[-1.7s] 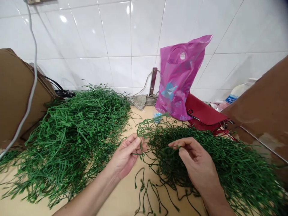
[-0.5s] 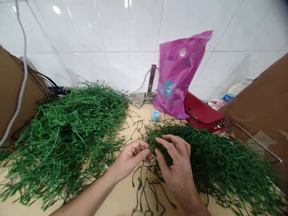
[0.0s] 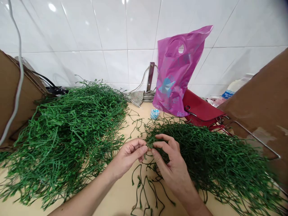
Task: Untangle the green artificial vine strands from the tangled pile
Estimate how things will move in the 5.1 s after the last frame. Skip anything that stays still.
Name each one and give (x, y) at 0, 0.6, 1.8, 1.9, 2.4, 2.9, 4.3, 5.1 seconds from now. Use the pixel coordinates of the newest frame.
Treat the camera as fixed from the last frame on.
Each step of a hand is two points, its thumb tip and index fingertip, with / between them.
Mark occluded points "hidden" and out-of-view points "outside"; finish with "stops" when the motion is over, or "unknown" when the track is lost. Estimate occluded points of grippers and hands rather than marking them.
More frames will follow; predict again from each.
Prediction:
green artificial vine strand: (150, 148) (150, 148) (151, 155) (154, 160) (155, 152) (148, 146) (149, 146) (143, 148)
left hand: (149, 146)/(147, 151) (150, 148)/(148, 150) (154, 159)/(150, 163) (157, 165)/(154, 167) (157, 152)/(150, 158) (149, 143)/(142, 152) (146, 143)/(143, 150) (144, 138)/(143, 148)
right hand: (154, 149)/(151, 146) (153, 149)/(150, 147) (156, 162)/(151, 167) (158, 166)/(156, 175) (161, 152)/(156, 155) (187, 141)/(184, 144) (159, 151)/(153, 150) (149, 162)/(141, 167)

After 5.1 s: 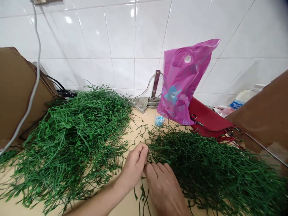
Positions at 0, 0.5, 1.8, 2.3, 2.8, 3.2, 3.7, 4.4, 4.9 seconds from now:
green artificial vine strand: (148, 156) (140, 148) (151, 152) (151, 153) (151, 151) (157, 154) (152, 148) (151, 153) (154, 155)
left hand: (149, 146)/(147, 156) (138, 132)/(136, 140) (151, 151)/(145, 157) (150, 147)/(147, 154) (150, 151)/(148, 157) (155, 159)/(154, 165) (147, 146)/(150, 150) (150, 153)/(148, 156) (151, 153)/(149, 160)
right hand: (154, 172)/(145, 177) (136, 197)/(132, 187) (155, 151)/(151, 152) (169, 140)/(163, 133) (157, 150)/(153, 151) (166, 141)/(164, 141) (158, 147)/(155, 146) (151, 156)/(155, 157) (158, 153)/(157, 156)

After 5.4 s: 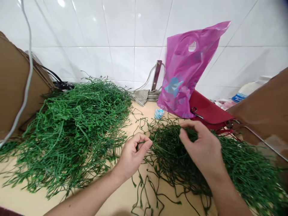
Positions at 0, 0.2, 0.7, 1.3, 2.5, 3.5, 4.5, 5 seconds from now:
green artificial vine strand: (154, 144) (150, 142) (152, 145) (154, 147) (150, 143) (147, 146) (149, 144) (150, 145)
left hand: (150, 142)/(147, 149) (148, 140)/(146, 145) (150, 145)/(149, 147) (154, 146)/(152, 152) (151, 142)/(147, 146) (146, 147)/(144, 146) (148, 144)/(146, 147) (143, 144)/(147, 142)
right hand: (183, 128)/(182, 127) (160, 136)/(156, 138) (153, 146)/(152, 147) (156, 146)/(155, 148) (150, 145)/(154, 149) (151, 146)/(150, 150) (152, 144)/(150, 150) (153, 147)/(154, 152)

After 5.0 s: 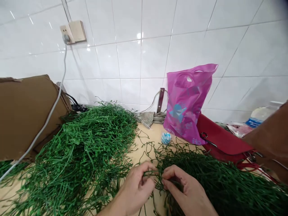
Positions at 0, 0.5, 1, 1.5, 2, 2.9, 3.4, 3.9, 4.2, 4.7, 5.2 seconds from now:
green artificial vine strand: (159, 177) (137, 165) (152, 172) (137, 174) (133, 179) outside outside (147, 215) outside (112, 213) outside
left hand: (151, 175)/(155, 173) (135, 146)/(134, 154) (154, 169)/(158, 169) (125, 141)/(127, 144) (118, 137)/(120, 139) (144, 173)/(144, 179) outside (142, 208)/outside (126, 183)/(129, 196) (120, 189)/(123, 205) outside
right hand: (162, 181)/(163, 188) (158, 190)/(159, 201) (152, 174)/(151, 185) (176, 170)/(171, 169) outside/(141, 166) outside/(138, 195) outside outside outside (175, 204)/(170, 206) (164, 212)/(150, 194)

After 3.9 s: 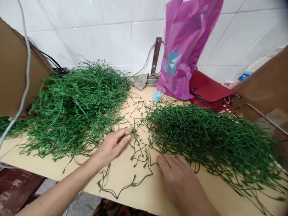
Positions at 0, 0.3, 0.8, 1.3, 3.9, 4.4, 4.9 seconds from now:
green artificial vine strand: (134, 141) (109, 149) (104, 138) (134, 158) hidden hidden hidden
bunch of green vine sprigs: hidden hidden hidden hidden hidden (166, 130) (147, 139)
left hand: (130, 137)/(129, 143) (115, 121)/(119, 130) (109, 123)/(114, 135) (135, 168)/(138, 163) (110, 68)/(116, 67) unknown
right hand: (172, 162)/(160, 163) (115, 191)/(113, 186) (158, 136)/(153, 138) (148, 139)/(137, 131) unknown

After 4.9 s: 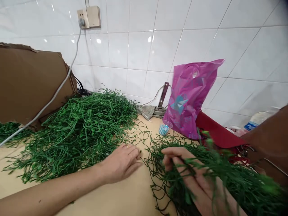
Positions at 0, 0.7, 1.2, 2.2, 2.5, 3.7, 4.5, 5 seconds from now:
bunch of green vine sprigs: (154, 185) (125, 195) (125, 187) (134, 188) stops
green artificial vine strand: hidden (140, 146) (135, 119) (154, 144) (158, 144) (156, 144) (153, 152) (152, 156)
left hand: (142, 160)/(138, 160) (134, 136)/(128, 143) (137, 123)/(134, 126) (149, 152)/(145, 149) (143, 152)/(143, 147) (142, 138)/(138, 144) (145, 147)/(144, 150) (150, 155)/(152, 156)

